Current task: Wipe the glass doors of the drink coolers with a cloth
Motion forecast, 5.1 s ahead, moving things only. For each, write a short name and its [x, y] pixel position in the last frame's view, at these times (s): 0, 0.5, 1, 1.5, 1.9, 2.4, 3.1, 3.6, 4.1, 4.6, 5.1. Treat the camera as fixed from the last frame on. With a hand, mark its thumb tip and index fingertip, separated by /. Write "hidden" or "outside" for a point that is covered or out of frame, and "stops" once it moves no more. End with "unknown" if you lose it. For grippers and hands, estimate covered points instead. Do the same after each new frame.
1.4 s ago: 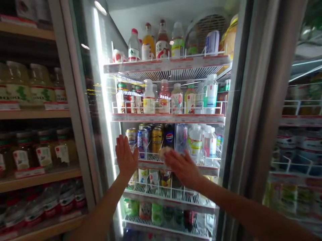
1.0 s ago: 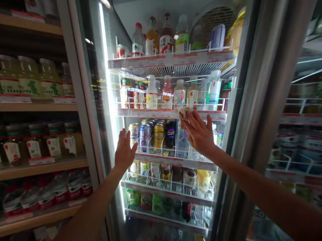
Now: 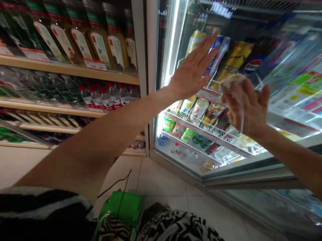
crumpled beige cloth: [233, 88] [281, 82] outside outside outside outside [175, 6] [205, 86] [217, 85] [257, 5] outside
left hand: [214, 73]/[214, 53] [283, 83]/[301, 42] outside [313, 15]/outside unknown
right hand: [232, 106]/[225, 93] [274, 97]/[293, 73] outside outside outside outside outside [315, 89]/outside [315, 89]/outside [313, 93]/outside outside

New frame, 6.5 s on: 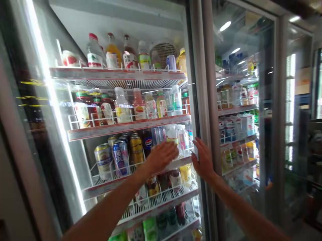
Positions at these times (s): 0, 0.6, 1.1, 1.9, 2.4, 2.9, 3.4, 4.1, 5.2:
crumpled beige cloth: [170, 147] [160, 158] [147, 139] [181, 125] [189, 112] [157, 122] [140, 133] [170, 105] [67, 107]
left hand: [172, 158]/[178, 153] [157, 157]/[164, 151] [146, 147]/[153, 137] [176, 134]/[180, 120] [124, 141]/[119, 127] [125, 143]/[118, 129] [125, 143]/[119, 130] [124, 146]/[119, 133] [51, 189]/[34, 175]
right hand: [193, 153]/[192, 141] [176, 150]/[173, 138] [176, 153]/[172, 142] [183, 140]/[183, 126] [180, 122]/[185, 110] [160, 130]/[158, 127] [144, 144]/[135, 138] [168, 121]/[167, 108] [64, 137]/[51, 123]

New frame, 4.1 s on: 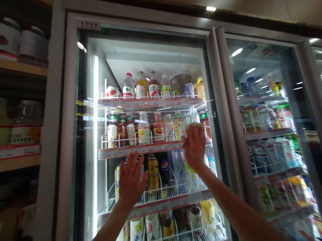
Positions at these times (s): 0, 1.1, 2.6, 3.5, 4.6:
crumpled beige cloth: [193, 131] [107, 131] [187, 178] [203, 166] [178, 172]
left hand: [146, 171]/[144, 158] [79, 210]/[71, 193] [148, 174]/[144, 162] [147, 175]/[144, 163] [146, 184]/[145, 172]
right hand: [190, 147]/[190, 134] [100, 158]/[93, 144] [193, 185]/[183, 176] [204, 178]/[198, 167] [181, 180]/[174, 170]

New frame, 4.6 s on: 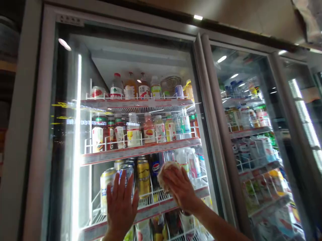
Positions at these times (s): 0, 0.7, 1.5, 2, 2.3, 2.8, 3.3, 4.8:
crumpled beige cloth: [168, 173] [157, 163] [155, 170] [141, 172] [95, 146] [62, 140] [96, 138] [201, 141]
left hand: [134, 188]/[133, 175] [156, 195]/[155, 178] [147, 180]/[158, 170] [136, 179]/[144, 170] [96, 154]/[94, 144] [90, 147]/[79, 131] [120, 156]/[116, 142] [198, 156]/[209, 145]
right hand: [171, 181]/[164, 171] [160, 185]/[157, 169] [183, 168]/[179, 157] [183, 168]/[179, 158] [183, 168]/[179, 158] [184, 167]/[179, 157] [197, 174]/[191, 163] [258, 194]/[247, 181]

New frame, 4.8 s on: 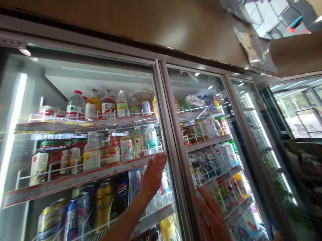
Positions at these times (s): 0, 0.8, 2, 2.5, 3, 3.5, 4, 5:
crumpled beige cloth: [161, 159] [109, 169] outside [63, 191] [76, 167] [68, 164] [81, 155] [111, 165]
left hand: [158, 175]/[167, 163] [114, 191]/[124, 176] outside/[43, 238] [51, 209]/[67, 193] [67, 183]/[76, 168] [60, 181]/[71, 166] [77, 174]/[88, 160] [110, 182]/[113, 164]
right hand: [203, 211]/[194, 198] [154, 178]/[149, 166] [153, 188]/[149, 178] [153, 189]/[149, 178] unknown

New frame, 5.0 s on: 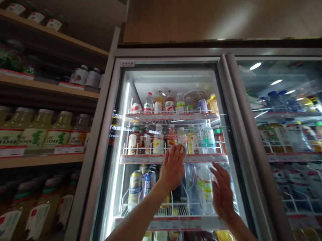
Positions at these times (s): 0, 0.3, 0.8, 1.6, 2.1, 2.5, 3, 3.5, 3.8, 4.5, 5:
crumpled beige cloth: [181, 150] [176, 151] [194, 132] [182, 129] [172, 116] [139, 117] [120, 123] [124, 187] [156, 144] [226, 155] [212, 213]
left hand: [179, 164]/[184, 150] [175, 168]/[172, 148] [143, 162]/[136, 148] [141, 164]/[135, 151] [134, 164]/[128, 150] [122, 174]/[118, 159] [84, 199]/[80, 180] [103, 201]/[99, 184] [125, 199]/[120, 183] [188, 217]/[187, 197] [196, 233]/[194, 210]
right hand: [211, 178]/[206, 166] [174, 156]/[174, 144] [193, 145]/[194, 131] [190, 137]/[187, 125] [177, 123]/[172, 111] [141, 126]/[133, 115] [124, 148]/[111, 138] [136, 189]/[118, 182] [161, 169]/[149, 157] [229, 188]/[219, 174] [228, 218]/[212, 209]

